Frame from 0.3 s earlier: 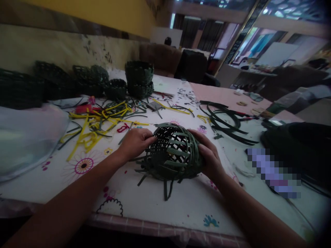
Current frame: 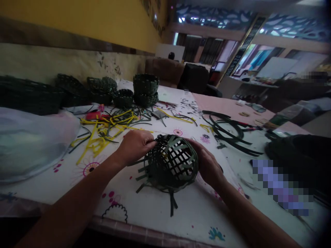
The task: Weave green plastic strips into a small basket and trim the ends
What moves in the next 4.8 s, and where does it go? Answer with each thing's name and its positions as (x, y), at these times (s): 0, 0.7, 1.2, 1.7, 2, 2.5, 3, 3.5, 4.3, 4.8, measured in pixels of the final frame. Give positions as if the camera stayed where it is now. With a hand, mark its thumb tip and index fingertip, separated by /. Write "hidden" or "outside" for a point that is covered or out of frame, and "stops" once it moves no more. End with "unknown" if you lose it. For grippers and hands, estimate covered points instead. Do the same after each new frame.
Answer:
partly woven green plastic basket: (172, 163) (173, 167) (173, 173) (175, 170) (175, 169) (173, 166) (170, 167) (174, 167) (171, 162) (172, 164)
left hand: (155, 142)/(146, 148) (178, 142)/(171, 141) (173, 146)/(174, 143) (164, 134)/(160, 136) (156, 141)/(154, 142) (156, 139)/(165, 141) (161, 147)/(166, 135) (161, 150)/(168, 140) (158, 141)/(164, 134) (161, 144)/(168, 138)
right hand: (198, 151)/(187, 140) (182, 141)/(179, 144) (181, 145)/(176, 147) (188, 147)/(189, 150) (185, 149)/(190, 152) (185, 152)/(194, 154) (181, 141)/(184, 145) (187, 139)/(189, 146) (191, 138)/(192, 144) (191, 138)/(192, 144)

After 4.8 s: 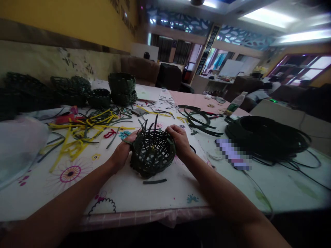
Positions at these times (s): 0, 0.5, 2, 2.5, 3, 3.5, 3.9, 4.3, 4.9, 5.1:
partly woven green plastic basket: (153, 152) (159, 131) (143, 134) stops
right hand: (166, 127)/(168, 133) (181, 121)/(181, 127) (164, 132)/(162, 130) (160, 137)/(157, 133) (158, 140)/(158, 138) (160, 142)/(159, 140) (160, 140)/(160, 135) (160, 138)/(163, 136) stops

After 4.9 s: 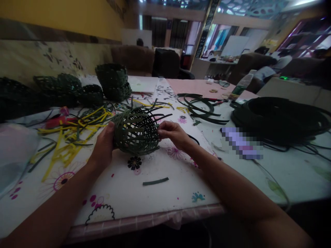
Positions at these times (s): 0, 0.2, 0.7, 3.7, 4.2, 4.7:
right hand: (157, 132)/(160, 132) (156, 133)/(161, 132) (154, 132)/(159, 131) (164, 139)/(158, 135) (161, 135)/(161, 130) (158, 132)/(160, 131)

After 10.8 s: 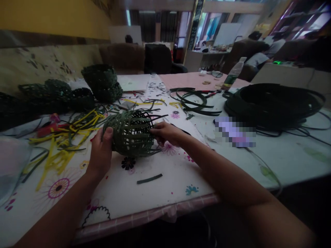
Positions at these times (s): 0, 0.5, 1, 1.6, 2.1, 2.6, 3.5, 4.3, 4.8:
partly woven green plastic basket: (131, 133) (131, 134) (128, 130) (118, 131) (116, 133) (122, 134) (121, 132) (123, 129) (124, 126)
right hand: (148, 132)/(155, 135) (151, 133)/(155, 135) (146, 127)/(154, 135) (147, 121)/(147, 115) (141, 138)/(138, 116) (141, 141)/(140, 118) (139, 141)/(137, 120) (135, 134)/(135, 120) (132, 136)/(133, 121)

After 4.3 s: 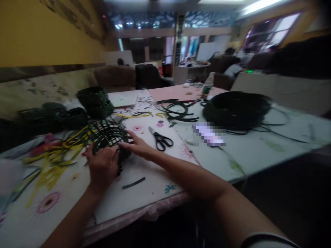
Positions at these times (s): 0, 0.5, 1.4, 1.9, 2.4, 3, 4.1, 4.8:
partly woven green plastic basket: (110, 140) (111, 137) (110, 137) (110, 139) (110, 140) (112, 140) (109, 139) (121, 130)
right hand: (120, 143)/(122, 132) (115, 145)/(119, 133) (117, 145)/(121, 132) (120, 148)/(119, 133) (120, 147)/(120, 133) (125, 139)/(126, 133) (123, 143)/(123, 131) (126, 136)/(141, 117)

